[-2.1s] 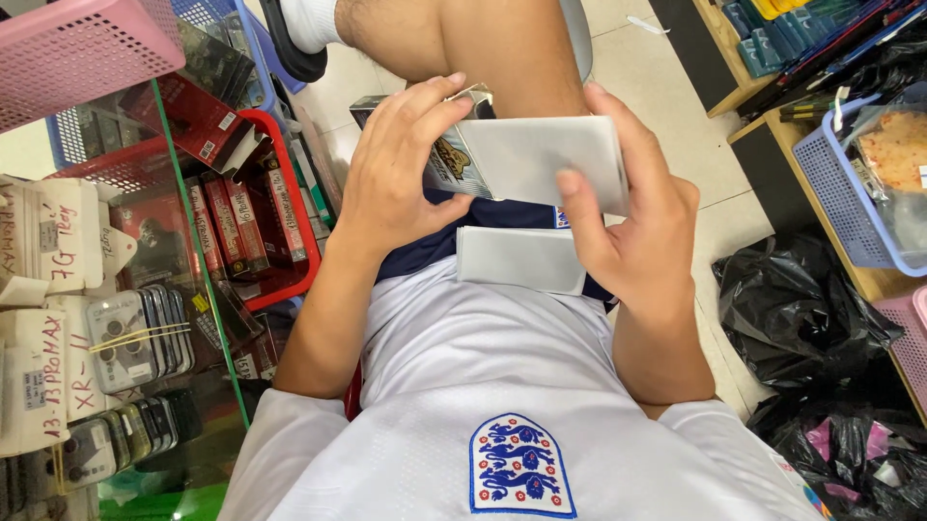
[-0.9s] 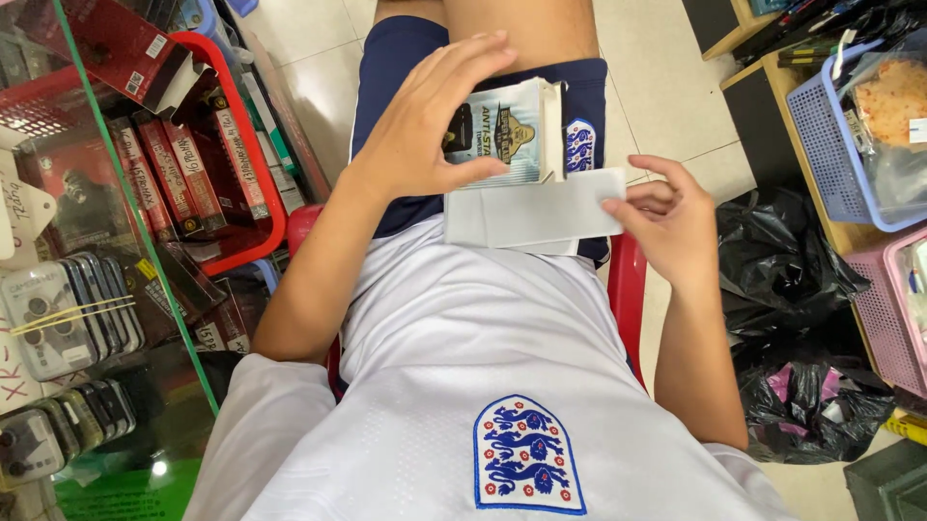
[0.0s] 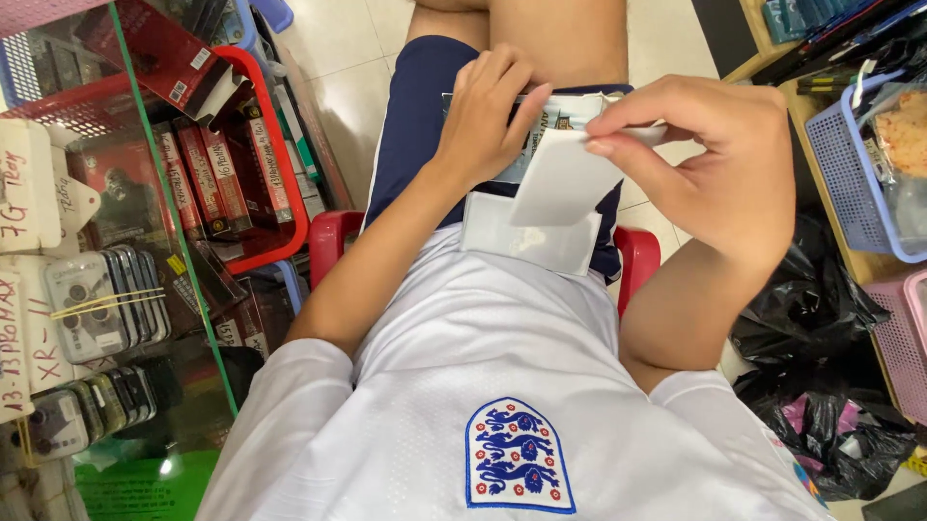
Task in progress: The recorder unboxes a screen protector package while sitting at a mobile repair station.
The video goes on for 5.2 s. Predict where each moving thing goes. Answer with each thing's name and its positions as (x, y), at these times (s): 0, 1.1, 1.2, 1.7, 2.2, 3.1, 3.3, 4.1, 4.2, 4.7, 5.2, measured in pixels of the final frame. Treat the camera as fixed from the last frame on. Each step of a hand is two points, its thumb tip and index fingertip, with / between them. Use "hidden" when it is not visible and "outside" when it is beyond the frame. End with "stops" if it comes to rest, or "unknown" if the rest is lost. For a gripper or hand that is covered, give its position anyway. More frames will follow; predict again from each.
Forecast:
printed screen protector box: (539, 130) (500, 205) stops
white protective sleeve: (572, 177) (519, 240) (526, 245) (532, 247) (503, 242) (508, 246) (518, 237) (515, 221) (508, 220) (407, 93) (402, 105)
plain black screen protector: hidden hidden hidden hidden hidden hidden hidden (551, 250) (547, 241) (463, 126) (462, 131)
left hand: (547, 98)/(537, 92) (526, 292)/(567, 227) (532, 293)/(571, 236) (522, 310)/(560, 257) (502, 298)/(541, 245) (504, 303)/(542, 231) (514, 299)/(545, 237) (498, 269)/(587, 226) (497, 263)/(581, 221) (398, 133)/(492, 125) (403, 142)/(471, 133)
right hand: (602, 135)/(609, 121) (569, 220)/(574, 213) (582, 227)/(583, 214) (578, 232)/(587, 210) (545, 217)/(574, 216) (550, 249)/(569, 230) (572, 227)/(591, 208) (611, 177)/(607, 157) (605, 172)/(603, 149) (443, 304)/(421, 254) (460, 316)/(420, 233)

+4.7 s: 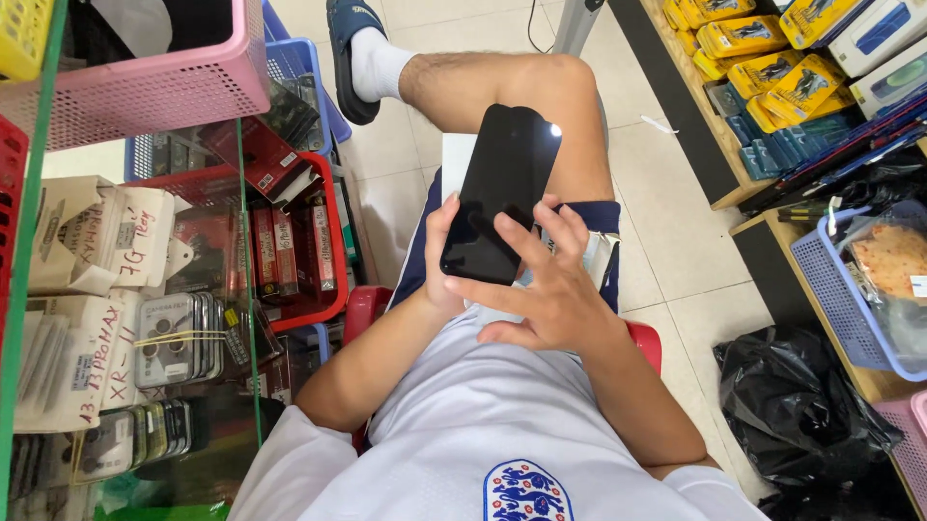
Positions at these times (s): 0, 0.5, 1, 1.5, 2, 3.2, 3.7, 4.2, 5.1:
printed screen protector box: (595, 255) (595, 255) (595, 255) (595, 255) (595, 255) (595, 255) (595, 255) (595, 255) (538, 227)
white protective sleeve: (458, 166) (451, 176) (465, 186) (516, 226) (538, 272) (497, 244) (501, 238) (503, 247) (724, 193)
plain black screen protector: (501, 194) (499, 198) (513, 211) (555, 257) (589, 270) (613, 207) (568, 207) hidden hidden
left hand: (448, 195)/(523, 196) (448, 204)/(505, 201) (463, 210)/(519, 196) (512, 250)/(577, 283) (546, 288)/(569, 270) (497, 228)/(500, 216) (503, 222)/(504, 210) (505, 208)/(508, 180) (541, 263)/(558, 196)
right hand: (471, 338)/(456, 292) (485, 349)/(457, 275) (538, 322)/(477, 243) (616, 279)/(563, 186) (619, 254)/(624, 235) (673, 196)/(717, 188) (612, 206)/(648, 186) (534, 255)/(521, 207) (809, 221)/(825, 198)

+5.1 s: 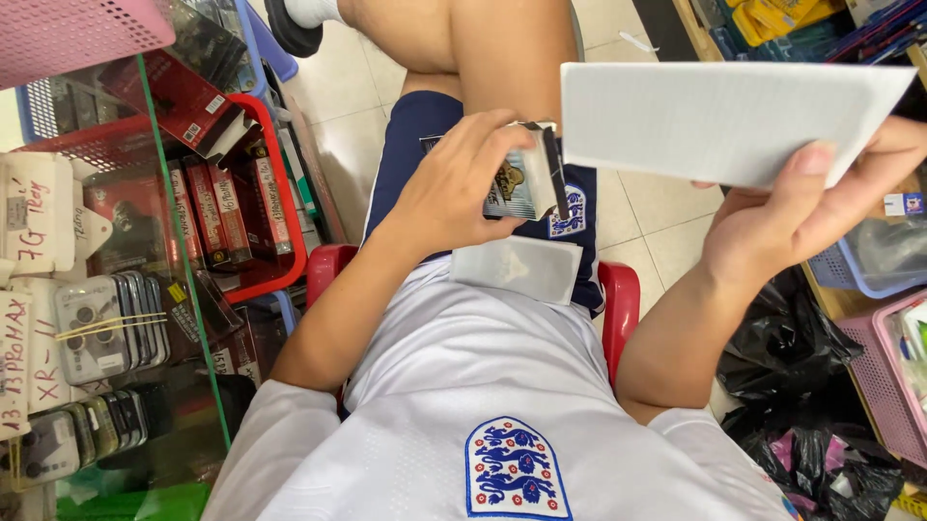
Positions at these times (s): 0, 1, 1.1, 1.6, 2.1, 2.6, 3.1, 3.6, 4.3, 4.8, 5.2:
printed screen protector box: (507, 177) (430, 160) (430, 158) (464, 156) (482, 168) (464, 208) stops
white protective sleeve: (717, 124) (565, 179) (537, 175) hidden hidden hidden hidden hidden hidden hidden hidden
white protective sleeve: (516, 269) (516, 269) (516, 269) (516, 269) (541, 253) (549, 281) (541, 273) (536, 241) (512, 232) (498, 200) (389, 112)
black screen protector with gold gorilla logo: hidden hidden hidden hidden hidden hidden hidden hidden (603, 209) (543, 228) (458, 135)
left hand: (515, 215)/(530, 139) (459, 197)/(465, 85) (462, 192)/(459, 72) (487, 199)/(484, 78) (509, 184)/(502, 112) (550, 338)/(602, 282) (543, 297)/(584, 264) (532, 274)/(570, 247) (519, 259)/(548, 227) (500, 241)/(566, 210) (397, 179)/(502, 163)
right hand: (812, 151)/(829, 124) (620, 209)/(663, 206) (598, 191)/(636, 189) (563, 197)/(576, 174) (580, 246)/(613, 205) (590, 262)/(619, 232) (599, 255)/(591, 242) (598, 231)/(599, 213) (664, 184)/(674, 171) (591, 153)/(587, 142) (498, 261)/(504, 179)

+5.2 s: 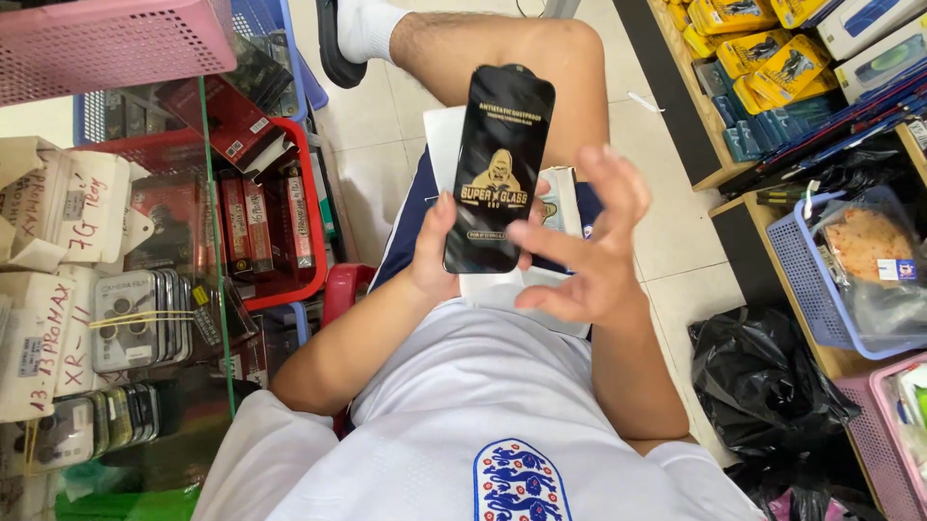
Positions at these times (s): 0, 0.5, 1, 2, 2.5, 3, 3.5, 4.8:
printed screen protector box: (555, 210) (555, 210) (555, 210) (555, 210) (555, 210) (555, 210) (555, 210) (534, 176)
white protective sleeve: (443, 145) (455, 144) (531, 191) (532, 238) (527, 241) (511, 219) (530, 224) (624, 201)
black screen protector with gold gorilla logo: (498, 171) (517, 167) (573, 227) (708, 216) (617, 187) (552, 186) hidden hidden
left hand: (440, 205)/(534, 199) (430, 176)/(541, 167) (518, 217)/(588, 254) (521, 221)/(524, 213) (517, 219)/(517, 211) (513, 200)/(515, 193) (530, 203)/(534, 183) (533, 209)/(508, 160)
right hand: (530, 289)/(540, 215) (490, 338)/(452, 270) (622, 264)/(561, 186) (813, 220)/(862, 208) (690, 175)/(750, 166) (591, 192)/(603, 176) (539, 254)/(544, 180) (642, 215)/(678, 216)

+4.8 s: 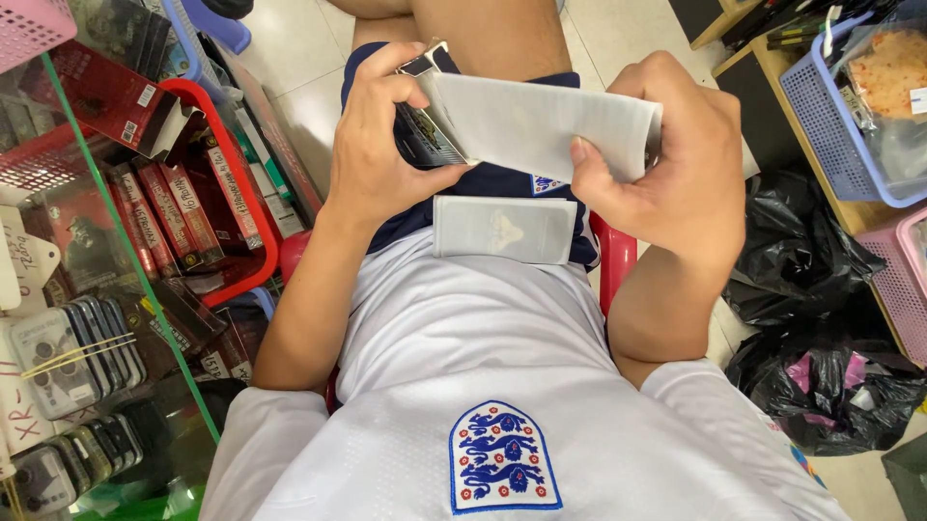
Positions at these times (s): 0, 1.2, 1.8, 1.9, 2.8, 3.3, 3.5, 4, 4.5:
printed screen protector box: (423, 123) (475, 127) (426, 154) stops
white protective sleeve: (503, 230) (499, 235) (524, 214) (506, 215) (488, 229) (492, 206) (456, 177) (472, 184) (353, 76)
black screen protector with gold gorilla logo: hidden hidden hidden hidden hidden (535, 169) (592, 122) (510, 222) (409, 109)
left hand: (469, 151)/(414, 102) (478, 171)/(460, 83) (532, 264)/(545, 156) (518, 264)/(545, 182) (492, 276)/(530, 229) (486, 253)/(533, 211) (456, 230)/(495, 206) (459, 225)/(539, 189) (345, 131)/(446, 105)
right hand: (580, 135)/(621, 126) (531, 237)/(553, 183) (547, 185)/(571, 155) (530, 201)/(550, 160) (532, 212)/(539, 196) (546, 169)/(552, 150) (702, 69)/(725, 71) (558, 132)/(562, 113) (435, 251)/(410, 173)

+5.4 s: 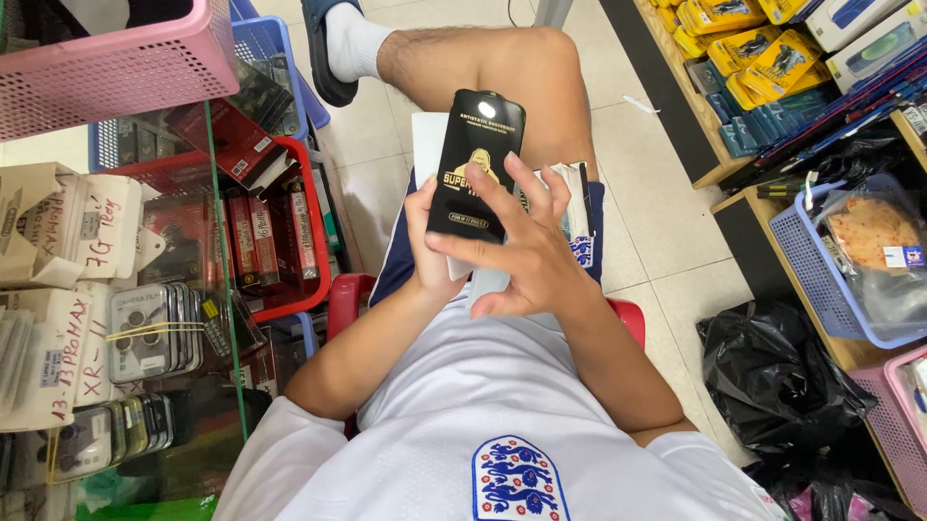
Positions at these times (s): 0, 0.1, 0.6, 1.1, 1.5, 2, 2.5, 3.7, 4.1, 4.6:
printed screen protector box: (569, 200) (569, 200) (569, 200) (569, 200) (569, 200) (569, 200) (569, 200) (569, 200) (531, 193) (547, 180)
white protective sleeve: (427, 148) (433, 152) (493, 177) (521, 230) (508, 214) (491, 208) (511, 214) (499, 231) (630, 184) (654, 172)
black screen protector with gold gorilla logo: (477, 171) (481, 182) (526, 217) (566, 215) (586, 226) (658, 205) (607, 172) hidden hidden hidden
left hand: (428, 178)/(486, 174) (430, 187)/(485, 170) (481, 205)/(544, 224) (532, 242)/(559, 213) (506, 214)/(514, 201) (502, 222)/(493, 202) (506, 205)/(504, 195) (512, 217)/(514, 209) (553, 221)/(549, 165) (550, 227)/(546, 149)
right hand: (470, 316)/(438, 243) (487, 295)/(451, 220) (583, 204)/(528, 143) (583, 211)/(591, 177) (608, 221)/(619, 200) (718, 212)/(779, 191) (664, 170)/(718, 152) (544, 256)/(538, 224) (659, 179)/(680, 171) (696, 179)/(736, 171)

